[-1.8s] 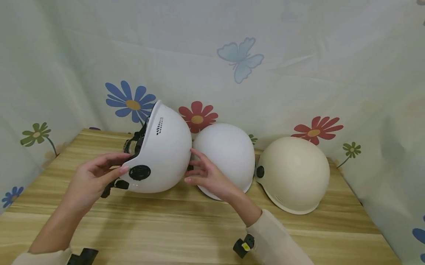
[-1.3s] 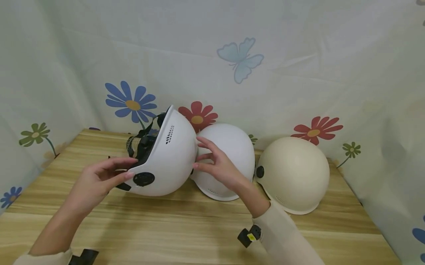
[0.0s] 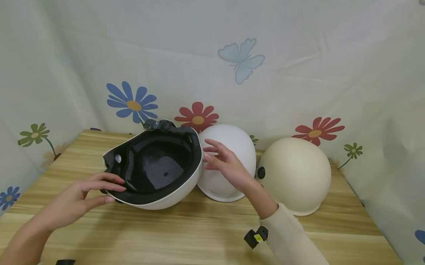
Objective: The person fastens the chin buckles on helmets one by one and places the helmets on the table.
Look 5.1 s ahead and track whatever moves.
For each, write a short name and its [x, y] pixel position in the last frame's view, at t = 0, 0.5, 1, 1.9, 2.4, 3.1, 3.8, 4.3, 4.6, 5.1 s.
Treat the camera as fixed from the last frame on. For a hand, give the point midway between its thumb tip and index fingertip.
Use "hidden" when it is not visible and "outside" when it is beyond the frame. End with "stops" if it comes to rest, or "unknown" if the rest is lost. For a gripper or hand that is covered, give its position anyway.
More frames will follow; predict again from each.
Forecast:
white helmet with black lining and red chin buckle: [155, 167] [153, 170] [153, 173] [150, 175] stops
left hand: [119, 191] [112, 185] [106, 174] [100, 163] [103, 153] [107, 149] [99, 149] [100, 149] [97, 158] [92, 163]
right hand: [201, 148] [197, 155] [201, 162] [196, 166] stops

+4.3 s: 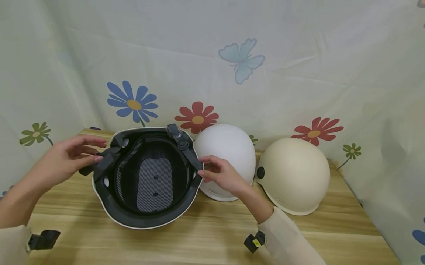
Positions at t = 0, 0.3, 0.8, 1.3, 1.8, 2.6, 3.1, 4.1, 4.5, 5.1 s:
white helmet with black lining and red chin buckle: [147, 177] [148, 177] [148, 177] [146, 175] [144, 175] stops
left hand: [101, 148] [98, 157] [92, 162] [86, 158] [101, 160] [111, 154] [115, 159] [105, 158] [105, 158] [109, 159]
right hand: [195, 167] [195, 167] [195, 167] [193, 168] [191, 168] [187, 168] [187, 168] [187, 167] [186, 154] [180, 153]

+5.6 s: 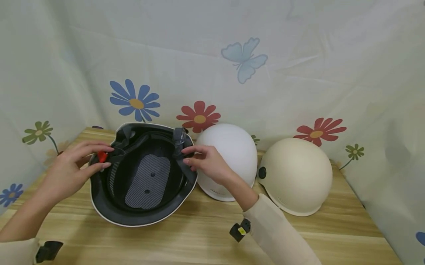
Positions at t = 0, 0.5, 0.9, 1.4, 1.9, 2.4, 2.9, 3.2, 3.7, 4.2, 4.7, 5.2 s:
left hand: [111, 158] [111, 158] [110, 159] [113, 160] [114, 159] [114, 160] [114, 161] [112, 164] [110, 165] stops
right hand: [181, 157] [179, 159] [189, 154] [194, 152] [196, 151] [197, 150] [198, 144] [197, 142] [195, 141] [196, 142] [202, 141] [199, 143]

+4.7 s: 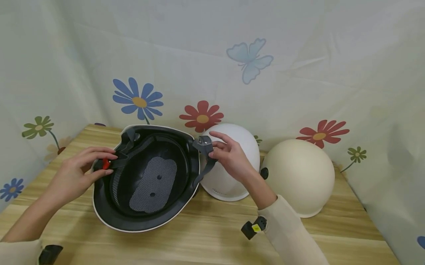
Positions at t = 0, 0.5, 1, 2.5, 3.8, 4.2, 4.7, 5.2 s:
left hand: [113, 165] [112, 165] [113, 165] [113, 165] [120, 162] [130, 170] [133, 172] [133, 172]
right hand: [207, 141] [203, 143] [209, 143] [199, 166] [210, 154] [205, 160] stops

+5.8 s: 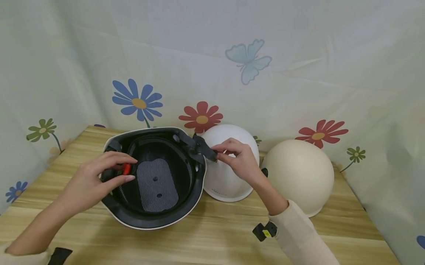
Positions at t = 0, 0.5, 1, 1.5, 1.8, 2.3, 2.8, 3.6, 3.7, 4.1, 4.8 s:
left hand: [132, 170] [136, 170] [133, 164] [135, 168] [137, 167] [142, 164] [143, 165] [149, 170] [150, 171] [153, 173] [153, 176]
right hand: [210, 152] [211, 152] [220, 140] [214, 148] [212, 148] [205, 151] [196, 157] [175, 166] [173, 167] [170, 171] [173, 177]

